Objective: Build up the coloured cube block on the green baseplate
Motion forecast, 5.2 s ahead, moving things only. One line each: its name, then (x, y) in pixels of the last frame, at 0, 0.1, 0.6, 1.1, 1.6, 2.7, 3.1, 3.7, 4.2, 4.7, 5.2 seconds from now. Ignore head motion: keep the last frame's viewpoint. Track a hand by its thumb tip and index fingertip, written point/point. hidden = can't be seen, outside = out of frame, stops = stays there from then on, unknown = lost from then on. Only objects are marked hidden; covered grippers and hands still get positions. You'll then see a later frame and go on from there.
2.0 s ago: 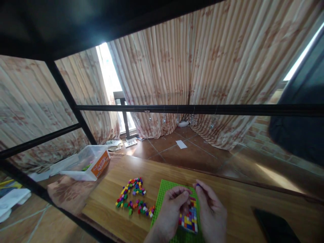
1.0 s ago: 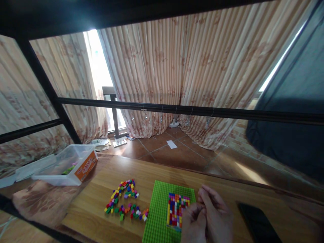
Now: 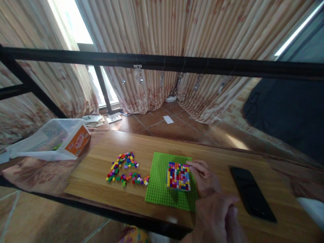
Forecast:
small green brick: hidden hidden hidden hidden hidden hidden (192, 170) (191, 170) (191, 170) (185, 168) (182, 170)
left hand: (230, 210)/(241, 201) (229, 208)/(238, 199) (225, 201)/(234, 194) (226, 200)/(237, 195) (228, 200)/(238, 195) (221, 189)/(221, 183) (191, 164)/(194, 169) (191, 166)/(190, 169) (188, 164)/(190, 170) (166, 156)/(166, 158) (167, 157)/(168, 158)
right hand: (191, 166)/(186, 164) (186, 169)/(182, 166) (182, 171)/(179, 170) (180, 172)/(177, 170) (186, 166)/(183, 162) (200, 174)/(189, 162) (204, 164)/(202, 162) (193, 174)/(191, 170) (193, 172)/(191, 171) (187, 171)/(186, 169) (183, 173)/(184, 170)

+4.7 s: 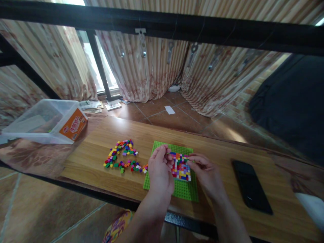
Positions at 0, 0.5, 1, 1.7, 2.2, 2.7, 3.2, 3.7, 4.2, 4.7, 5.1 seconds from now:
small white brick: hidden hidden hidden hidden hidden hidden (156, 151) (185, 159) (184, 159) hidden hidden
left hand: (167, 145)/(167, 147) (168, 146)/(169, 147) (169, 146)/(169, 148) (147, 150)/(149, 147) (143, 169)/(147, 168) (142, 160)/(145, 159) (158, 155)/(156, 151) (187, 160)/(185, 155) (186, 155)/(186, 156) (187, 153)/(188, 158) (197, 157)/(192, 164)
right hand: (187, 161)/(187, 160) (183, 163)/(185, 161) (182, 163)/(185, 159) (181, 170)/(184, 153) (180, 179)/(179, 154) (180, 178)/(179, 153) (187, 167)/(191, 148) (183, 163)/(180, 155) (183, 162)/(178, 155) (200, 158)/(195, 151) (195, 160)/(194, 148)

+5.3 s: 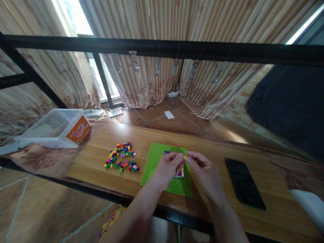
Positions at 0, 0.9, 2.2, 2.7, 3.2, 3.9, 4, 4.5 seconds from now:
left hand: (186, 153)/(183, 163) (166, 140)/(166, 151) (168, 143)/(167, 154) (175, 146)/(174, 161) (181, 150)/(179, 165) (171, 145)/(175, 156) stops
right hand: (186, 158)/(185, 153) (190, 158)/(189, 159) (177, 159)/(179, 155) (192, 154)/(188, 151) (182, 160)/(179, 158) (181, 161)/(179, 162) (180, 160)/(180, 162) (183, 159)/(183, 160)

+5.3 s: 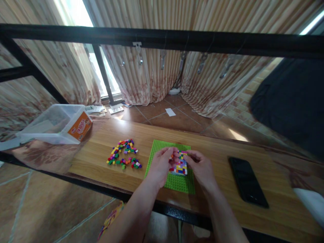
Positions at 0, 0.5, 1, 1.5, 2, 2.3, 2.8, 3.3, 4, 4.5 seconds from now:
left hand: (174, 148)/(178, 151) (177, 155)/(179, 150) (182, 160)/(184, 154) (171, 150)/(171, 145) (173, 151)/(172, 147) (171, 150)/(172, 146) (171, 151)/(172, 146) (171, 151)/(173, 146) (176, 152)/(181, 152) (181, 160)/(182, 151)
right hand: (183, 155)/(184, 153) (182, 159)/(178, 156) (181, 159)/(177, 159) (189, 158)/(187, 159) (185, 157)/(186, 159) (188, 156)/(187, 159) (186, 157)/(185, 154) (186, 157)/(184, 153) (184, 157)/(180, 155) (180, 160)/(176, 158)

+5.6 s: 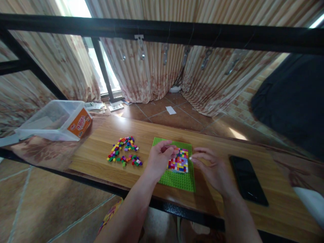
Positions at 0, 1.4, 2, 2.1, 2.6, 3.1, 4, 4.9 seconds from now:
small orange brick: hidden hidden (174, 151) (175, 152) (181, 154) (184, 157) hidden hidden
left hand: (176, 148)/(173, 143) (177, 150)/(176, 146) (175, 153)/(180, 149) (176, 153)/(180, 149) (183, 155)/(185, 151) (173, 151)/(175, 148) (181, 163)/(188, 170) (182, 163)/(189, 166)
right hand: (192, 157)/(191, 159) (186, 159)/(188, 159) (192, 154)/(192, 155) (190, 154)/(189, 154) (184, 154)/(180, 154) (186, 158)/(182, 159) (186, 156)/(185, 154) (187, 156)/(184, 155)

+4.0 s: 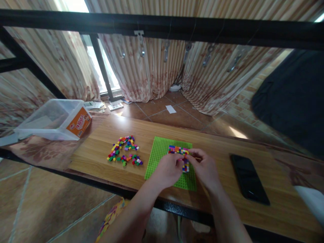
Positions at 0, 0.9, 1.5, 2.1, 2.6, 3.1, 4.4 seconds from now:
left hand: (182, 162)/(189, 170) (182, 162)/(189, 165) (152, 146)/(159, 150) (105, 156)/(110, 152) (116, 160)/(120, 157) (120, 159)/(120, 157) (125, 164)/(127, 158)

